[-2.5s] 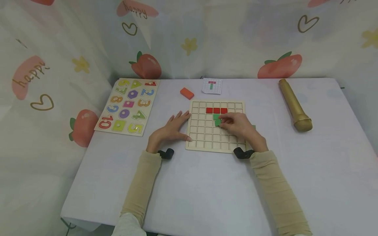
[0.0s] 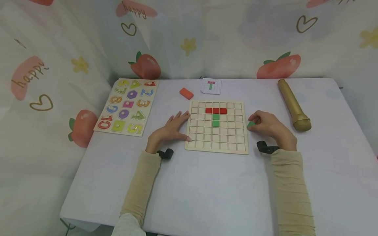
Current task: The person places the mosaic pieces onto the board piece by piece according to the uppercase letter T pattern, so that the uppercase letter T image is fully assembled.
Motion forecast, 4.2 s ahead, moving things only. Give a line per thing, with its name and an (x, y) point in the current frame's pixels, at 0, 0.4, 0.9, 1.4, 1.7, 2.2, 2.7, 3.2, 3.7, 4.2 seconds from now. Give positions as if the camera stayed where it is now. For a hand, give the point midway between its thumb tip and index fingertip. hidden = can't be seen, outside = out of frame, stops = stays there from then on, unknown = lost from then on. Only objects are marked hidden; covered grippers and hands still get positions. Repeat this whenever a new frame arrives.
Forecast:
green square mosaic tile: (251, 125) (249, 121) (243, 120) (238, 119) (235, 121) (228, 123) (224, 124) (223, 123) (224, 123) hidden
right hand: (255, 125) (254, 120) (248, 118) (244, 119) (242, 121) (235, 123) (231, 124) stops

